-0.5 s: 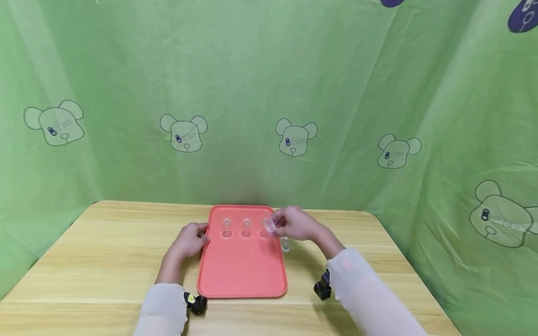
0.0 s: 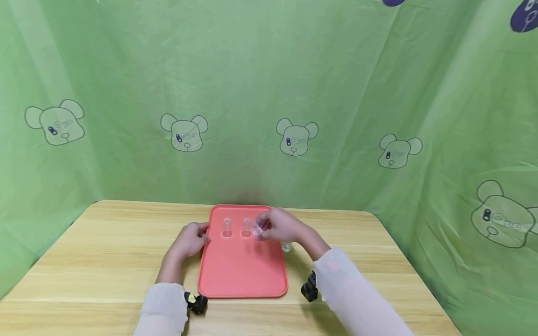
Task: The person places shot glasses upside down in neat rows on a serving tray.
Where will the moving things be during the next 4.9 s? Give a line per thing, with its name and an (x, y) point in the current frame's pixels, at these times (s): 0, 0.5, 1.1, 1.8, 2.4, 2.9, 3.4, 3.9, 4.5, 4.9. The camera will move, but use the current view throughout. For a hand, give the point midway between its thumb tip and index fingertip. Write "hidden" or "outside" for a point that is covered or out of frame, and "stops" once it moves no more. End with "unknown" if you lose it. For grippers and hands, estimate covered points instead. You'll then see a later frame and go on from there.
clear shot glass: (256, 229) (244, 234) (233, 236) (228, 241) (227, 245) stops
right hand: (271, 231) (258, 236) (251, 237) (243, 238) (240, 241) (239, 241) (245, 235) (264, 226) (294, 228) (304, 233)

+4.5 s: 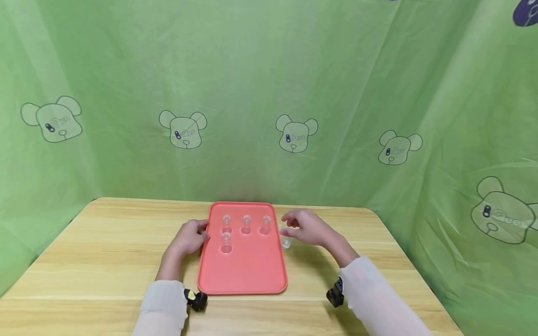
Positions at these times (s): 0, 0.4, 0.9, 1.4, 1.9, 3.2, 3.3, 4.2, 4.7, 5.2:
clear shot glass: (287, 242) (287, 242) (287, 242) (287, 240) (287, 239) (286, 238) (285, 237) (271, 237) (258, 240) (252, 242)
right hand: (294, 226) (304, 230) (304, 236) (304, 243) (302, 246) (299, 244) (298, 243) (287, 239) (278, 240) (274, 237)

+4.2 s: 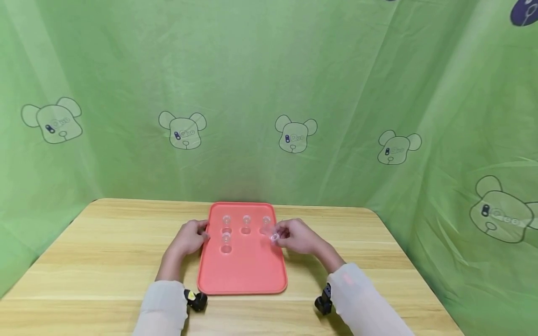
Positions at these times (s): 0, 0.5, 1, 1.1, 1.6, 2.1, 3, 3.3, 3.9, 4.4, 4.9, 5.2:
clear shot glass: (271, 237) (258, 240) (252, 242) (251, 242) stops
right hand: (287, 239) (278, 240) (273, 237) (272, 236) (266, 234) (262, 237) (260, 237) (260, 237) (273, 228) (289, 220) (298, 218) (299, 220)

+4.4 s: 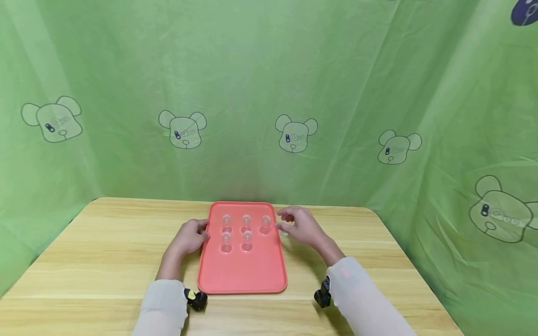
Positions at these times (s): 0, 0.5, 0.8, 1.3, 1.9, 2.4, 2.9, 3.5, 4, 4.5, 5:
clear shot glass: (287, 225) (287, 225) (287, 225) (287, 228) (287, 227) (286, 227) (287, 226) (288, 223) (285, 226) (278, 227) (272, 232)
right hand: (289, 219) (298, 217) (299, 220) (298, 228) (297, 233) (297, 234) (299, 233) (300, 228) (299, 230) (295, 233) (292, 232)

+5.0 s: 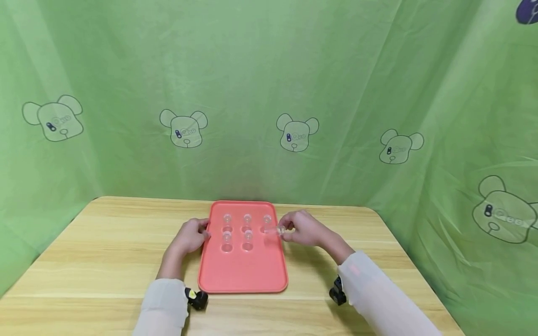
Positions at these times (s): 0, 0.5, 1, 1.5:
right hand: (293, 231) (289, 233) (283, 233) (282, 235)

